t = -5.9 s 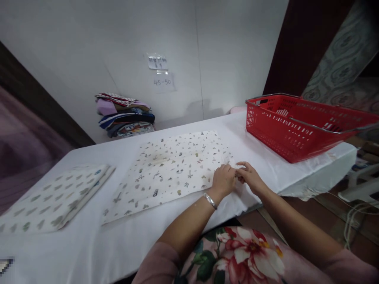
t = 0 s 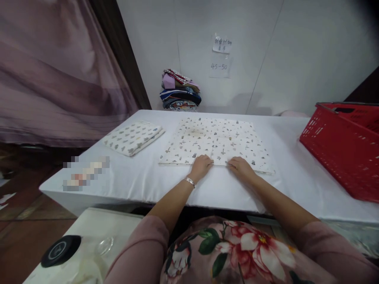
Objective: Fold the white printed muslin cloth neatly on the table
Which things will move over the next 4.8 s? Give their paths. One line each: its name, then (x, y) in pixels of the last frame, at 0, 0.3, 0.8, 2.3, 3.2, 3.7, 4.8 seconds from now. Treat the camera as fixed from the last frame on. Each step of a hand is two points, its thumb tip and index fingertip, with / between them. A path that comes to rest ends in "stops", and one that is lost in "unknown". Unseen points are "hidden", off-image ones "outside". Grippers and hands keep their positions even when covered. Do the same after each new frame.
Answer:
left hand: (213, 164)/(214, 164) (212, 161)/(213, 163) (217, 163)/(218, 164) (208, 163)/(210, 164) (205, 162)/(206, 162) (193, 164)/(196, 164) (193, 147)/(192, 144)
right hand: (229, 166)/(226, 165) (229, 163)/(227, 165) (230, 161)/(226, 162) (229, 163)/(225, 163) (218, 163)/(214, 162) (216, 164)/(213, 162) (216, 143)/(215, 140)

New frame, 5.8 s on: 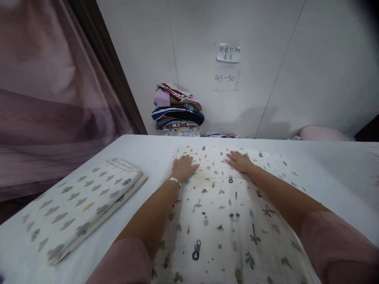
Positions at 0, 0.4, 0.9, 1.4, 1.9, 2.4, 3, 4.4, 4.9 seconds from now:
white muslin cloth with small plant prints: (225, 200) (225, 200) (231, 201) (230, 202) (232, 201) (231, 198) (230, 199) (246, 213) (248, 211)
left hand: (198, 165)/(194, 159) (199, 162)/(195, 156) (193, 174)/(189, 165) (193, 172)/(189, 164) (210, 183)/(207, 170) (208, 184)/(205, 171) (197, 172)/(193, 164) (236, 278)/(237, 270) (234, 265)/(238, 263)
right hand: (226, 162)/(225, 156) (221, 158)/(220, 152) (254, 158)/(254, 154) (253, 163)/(252, 156) (238, 179)/(233, 168) (219, 159)/(220, 153) (269, 171)/(270, 164) outside/(259, 263) (276, 271)/(260, 259)

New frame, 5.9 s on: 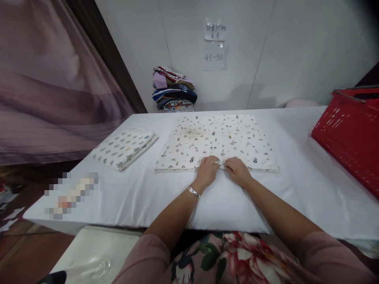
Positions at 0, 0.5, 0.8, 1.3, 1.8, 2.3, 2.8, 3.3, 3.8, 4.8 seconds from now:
white muslin cloth with small plant prints: (216, 140) (216, 142) (219, 144) (219, 144) (217, 143) (216, 143) (214, 140) (212, 142) (211, 140) (211, 146)
left hand: (218, 167)/(219, 169) (219, 167)/(220, 167) (212, 168)/(213, 167) (202, 169)/(205, 170) (203, 170)/(206, 170) (204, 169)/(206, 171) (204, 170)/(205, 172) (205, 170)/(206, 172) (206, 171)/(205, 173) (200, 171)/(201, 171)
right hand: (229, 168)/(224, 168) (227, 168)/(222, 167) (227, 169)/(223, 167) (227, 169)/(221, 166) (220, 165)/(215, 164) (203, 156)/(201, 156) (193, 151)/(191, 148) (185, 147)/(184, 144) (182, 143)/(182, 139) (214, 170)/(211, 166)

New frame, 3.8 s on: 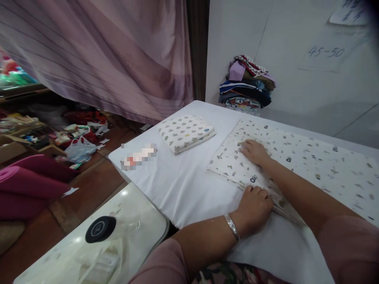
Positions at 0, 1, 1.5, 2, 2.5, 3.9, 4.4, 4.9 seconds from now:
white muslin cloth with small plant prints: (294, 168) (295, 179) (303, 180) (304, 183) (305, 183) (304, 182) (308, 182) (308, 182)
left hand: (270, 206)/(267, 207) (262, 201)/(260, 200) (206, 173)/(206, 166) (208, 168)/(208, 165) (209, 167)/(211, 160) (219, 172)/(222, 169) (243, 186)/(241, 187) (241, 186)/(241, 188)
right hand: (241, 149)/(241, 144) (286, 213)/(279, 204) (284, 216)/(276, 204) (282, 214)/(275, 203) (280, 213)/(274, 203) (254, 187)/(250, 190) (254, 186)/(249, 186) (255, 189)/(248, 187)

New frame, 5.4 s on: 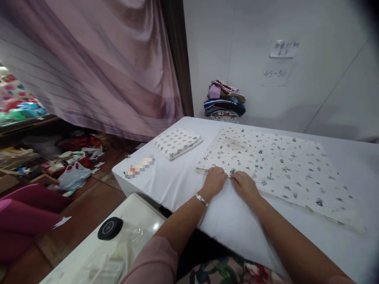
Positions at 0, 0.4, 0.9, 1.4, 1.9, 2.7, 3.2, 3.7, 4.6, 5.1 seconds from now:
left hand: (225, 177)/(224, 178) (214, 173)/(216, 169) (216, 175)/(217, 170) (211, 170)/(215, 169) (197, 167)/(201, 165) (196, 167)/(198, 169) (197, 166)/(198, 169) (210, 169)/(211, 169) stops
right hand: (232, 177)/(229, 177) (233, 177)/(229, 177) (233, 177)/(230, 177) (232, 177)/(229, 178) (232, 178)/(228, 177) (228, 177)/(227, 178) (220, 172)/(220, 174) stops

